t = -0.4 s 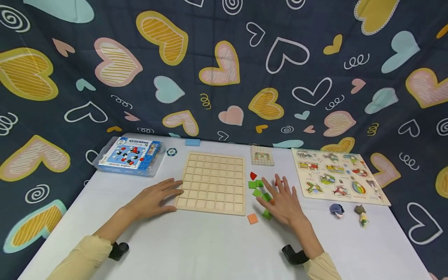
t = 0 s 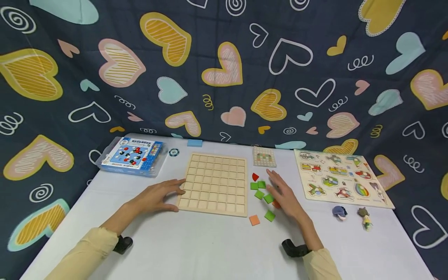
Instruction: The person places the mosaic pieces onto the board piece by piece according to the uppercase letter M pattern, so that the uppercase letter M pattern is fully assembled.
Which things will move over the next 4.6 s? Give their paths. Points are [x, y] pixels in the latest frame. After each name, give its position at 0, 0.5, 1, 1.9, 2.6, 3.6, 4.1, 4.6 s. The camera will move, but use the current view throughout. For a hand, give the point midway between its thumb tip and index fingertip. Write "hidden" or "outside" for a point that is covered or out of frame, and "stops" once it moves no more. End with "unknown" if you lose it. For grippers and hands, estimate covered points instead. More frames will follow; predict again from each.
red quarter-circle tile: [255, 177] [255, 177] [255, 177] [255, 178] [256, 176] [241, 173] [230, 174] [218, 171]
right hand: [265, 178] [274, 171] [267, 173] [254, 177] [256, 174] [240, 172] [229, 172] [217, 171]

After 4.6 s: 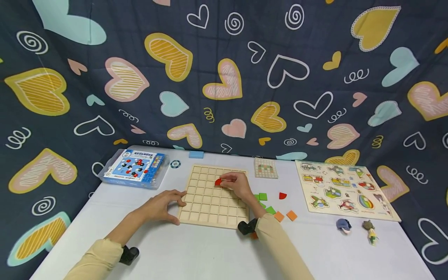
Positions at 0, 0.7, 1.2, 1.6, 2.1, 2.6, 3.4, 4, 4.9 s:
red quarter-circle tile: [218, 182] [205, 183] stops
green square tile: [263, 197] [263, 197] [263, 197] [263, 197] [263, 197] [263, 196] [263, 196] [260, 188] [246, 184]
right hand: [218, 181] [205, 182] [201, 183] [201, 183] [207, 180] [240, 177] [263, 195] [261, 187] [246, 184]

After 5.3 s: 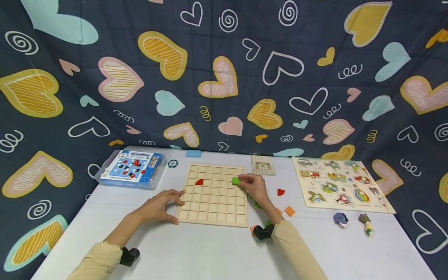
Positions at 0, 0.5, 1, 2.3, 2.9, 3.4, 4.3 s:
green square tile: [236, 181] [227, 181] [218, 181] [210, 182] stops
right hand: [236, 180] [227, 180] [217, 180] [209, 182] [208, 181] [213, 180] [268, 189]

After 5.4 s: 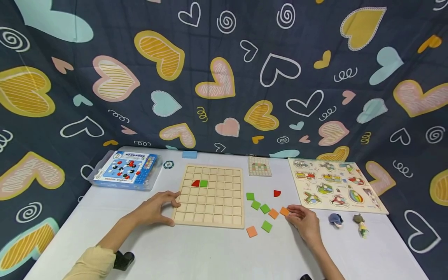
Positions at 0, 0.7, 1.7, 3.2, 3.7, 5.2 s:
orange square tile: [284, 212] [274, 204] [238, 188] [215, 184] stops
right hand: [285, 212] [275, 204] [238, 187] [215, 182] [213, 182] [251, 193]

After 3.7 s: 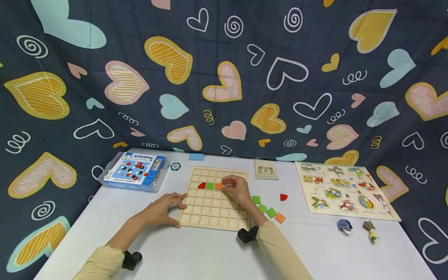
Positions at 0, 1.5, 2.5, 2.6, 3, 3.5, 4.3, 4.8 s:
green square tile: [256, 200] [256, 200] [255, 197] [255, 196] [255, 194] [247, 191] [233, 189] [231, 188]
right hand: [219, 184] [257, 196] [255, 196] [255, 195] [255, 192] [248, 190] [233, 187] [230, 186]

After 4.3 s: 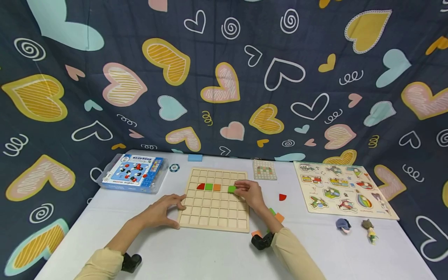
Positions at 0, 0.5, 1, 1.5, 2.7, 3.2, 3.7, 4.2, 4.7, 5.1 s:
red quarter-circle tile: [282, 198] [282, 198] [282, 198] [282, 198] [282, 197] [276, 194] [275, 194] [274, 192] [263, 190] [250, 188]
right hand: [232, 187] [229, 187] [228, 187] [226, 186] [284, 197] [275, 195] [274, 194] [273, 193] [262, 190] [249, 189]

